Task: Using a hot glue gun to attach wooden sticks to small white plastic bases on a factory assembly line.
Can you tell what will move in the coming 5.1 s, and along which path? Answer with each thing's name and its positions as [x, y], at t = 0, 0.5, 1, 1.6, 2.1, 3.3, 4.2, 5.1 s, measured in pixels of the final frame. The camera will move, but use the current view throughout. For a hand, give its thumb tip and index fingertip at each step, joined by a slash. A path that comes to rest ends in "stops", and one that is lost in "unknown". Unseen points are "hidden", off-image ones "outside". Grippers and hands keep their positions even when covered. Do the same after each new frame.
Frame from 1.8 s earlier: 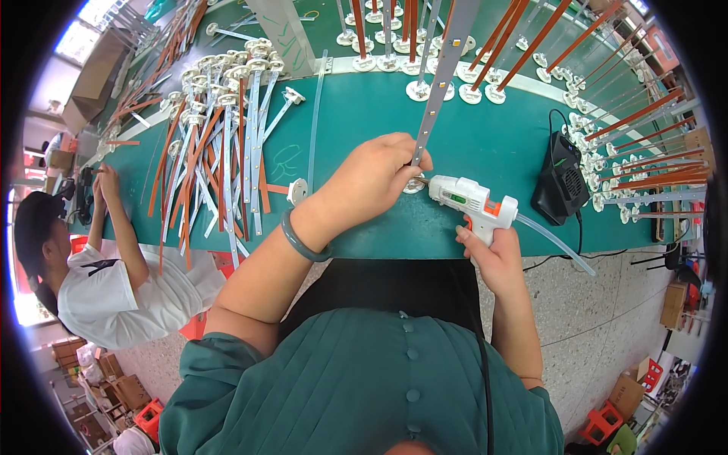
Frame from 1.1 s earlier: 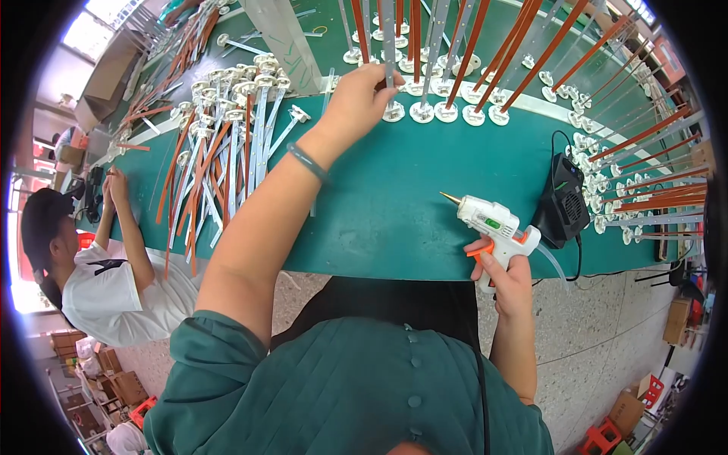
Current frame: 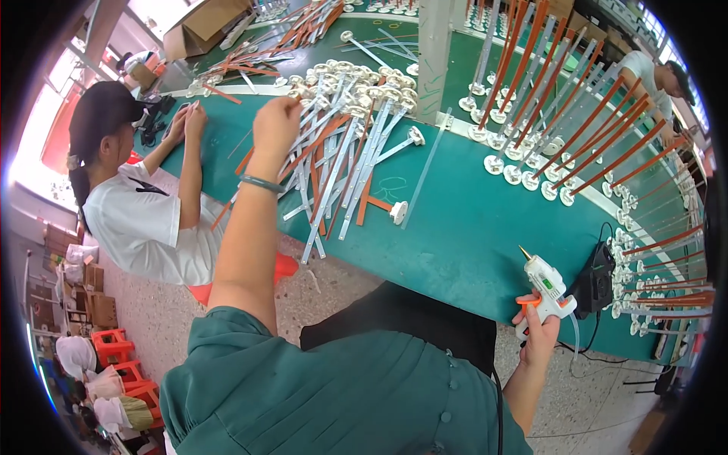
white hot glue gun: [548, 287] [544, 288] [549, 289] [520, 276] [516, 273] [517, 275] [538, 280] [545, 287]
orange and silver strip on white base: hidden [411, 235] [553, 146] [557, 189] [558, 183] [546, 170] [500, 112] [511, 103]
left hand: [305, 110]/[296, 112] [428, 179]/[448, 180] [494, 215]/[497, 213] [495, 231]/[494, 222] [495, 231]/[492, 224] [488, 233]/[501, 232] [474, 177]/[490, 174] [386, 104]/[387, 98]
right hand: [529, 306]/[534, 291] [524, 307]/[529, 291] [528, 307]/[533, 291] [507, 298]/[507, 288] [504, 292]/[509, 286] [503, 299]/[509, 287] [521, 302]/[524, 287] [525, 308]/[529, 290]

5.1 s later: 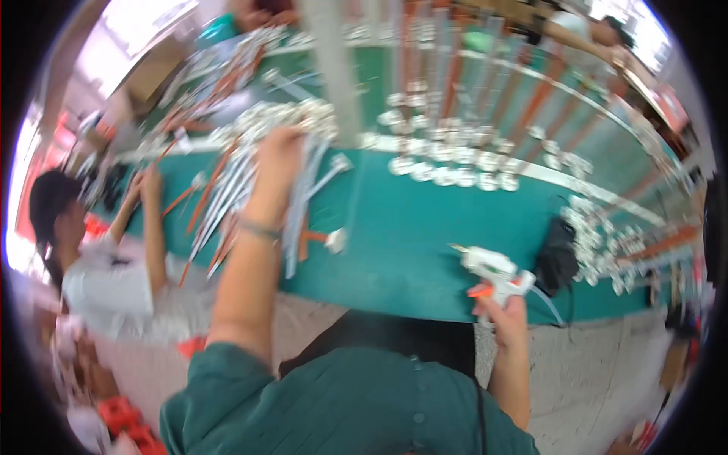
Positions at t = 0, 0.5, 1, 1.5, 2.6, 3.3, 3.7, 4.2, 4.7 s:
white hot glue gun: [497, 272] [482, 251] [491, 250] [500, 249] [470, 260] [469, 257] [476, 262] [470, 258] [470, 257]
orange and silver strip on white base: hidden hidden hidden [316, 234] [458, 145] [458, 148] [456, 151] [461, 154] [463, 154]
left hand: [298, 142]/[298, 135] [241, 146]/[228, 134] [252, 116]/[260, 109] [306, 208]/[315, 198] [430, 226]/[435, 220] [431, 225]/[434, 220] [426, 227]/[442, 221] [430, 228]/[439, 225] [429, 229]/[439, 226]
right hand: [482, 298]/[483, 279] [466, 276]/[466, 263] [473, 274]/[473, 266] [486, 274]/[481, 257] [463, 285]/[461, 273] [461, 279]/[461, 272] [467, 286]/[466, 271] [462, 283]/[462, 271] [462, 280]/[462, 272]

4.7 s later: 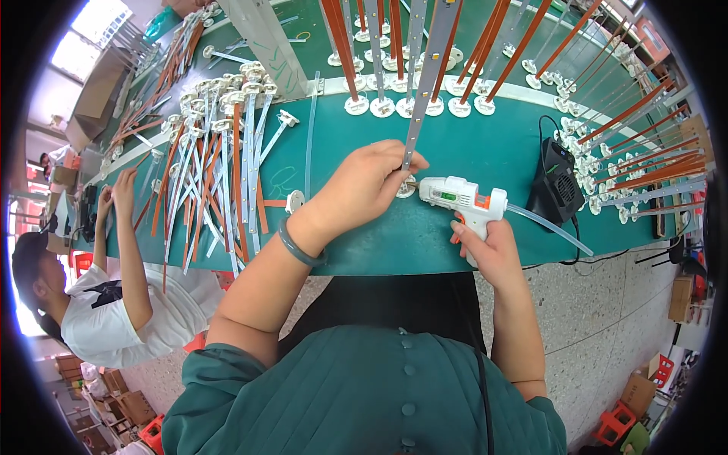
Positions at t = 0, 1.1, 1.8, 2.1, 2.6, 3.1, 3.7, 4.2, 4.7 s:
white hot glue gun: [462, 199] [482, 193] [488, 193] [490, 193] [483, 201] [442, 204] [433, 195] [446, 196] [446, 199]
orange and silver strip on white base: [429, 71] [307, 36] [304, 41] stops
orange and silver strip on white base: hidden hidden [215, 214] [214, 207] [239, 105] [342, 92] [360, 68] [329, 81] [351, 91]
left hand: [407, 172]/[419, 167] [323, 83]/[330, 71] [240, 159]/[230, 157] [229, 141]/[234, 124] [294, 142]/[303, 126] [372, 167]/[372, 159] [377, 162]/[375, 158] [370, 168]/[373, 166] [378, 169]/[391, 162]
right hand: [455, 227]/[455, 217] [474, 219]/[471, 205] [480, 220]/[477, 203] [482, 219]/[480, 203] [475, 232]/[471, 211] [439, 232]/[435, 212] [428, 222]/[430, 210] [439, 223]/[439, 213] [441, 227]/[439, 210]

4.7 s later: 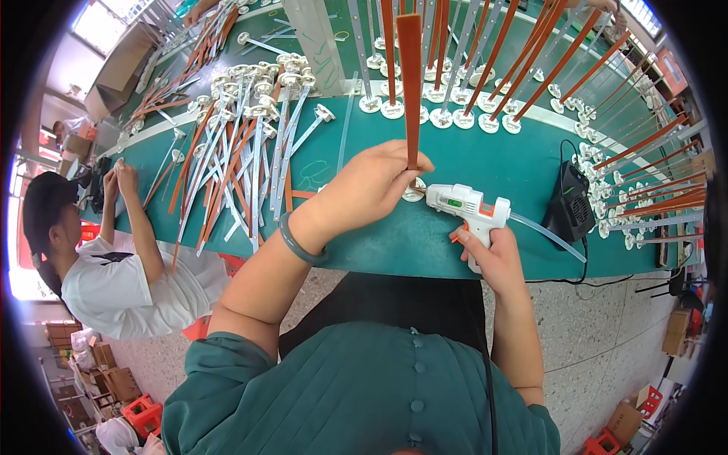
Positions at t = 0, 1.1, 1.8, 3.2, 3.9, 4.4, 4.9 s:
white hot glue gun: [469, 208] [499, 217] [512, 212] [505, 214] [466, 208] [464, 205] [473, 210]
orange and silver strip on white base: [412, 97] [419, 75] [494, 64] [485, 61] stops
orange and silver strip on white base: hidden hidden hidden [201, 100] [438, 99] [439, 91] [406, 83]
left hand: [412, 172]/[425, 168] [421, 158]/[433, 154] [461, 124]/[461, 110] [241, 101]/[248, 90] [418, 165]/[420, 159] [418, 166]/[418, 160] [406, 168]/[415, 167]
right hand: [462, 234]/[461, 218] [490, 244]/[484, 232] [503, 239]/[497, 221] [495, 241]/[490, 221] [459, 236]/[458, 223] [455, 229]/[457, 220] [466, 238]/[464, 224]

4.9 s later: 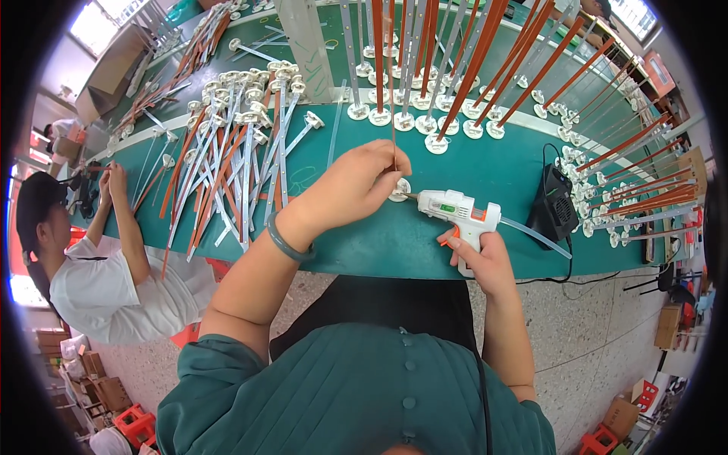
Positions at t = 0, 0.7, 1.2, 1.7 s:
white hot glue gun: [458, 213] [452, 209] [456, 206] [496, 215]
orange and silver strip on white base: [394, 91] [410, 90] [411, 88] [395, 54]
left hand: [393, 173]/[402, 172] [394, 176]/[408, 174] [394, 175]/[407, 173] [399, 118]/[410, 109]
right hand: [452, 240]/[449, 227] [445, 233]/[446, 227] [450, 232]/[451, 225] [487, 239]/[483, 230]

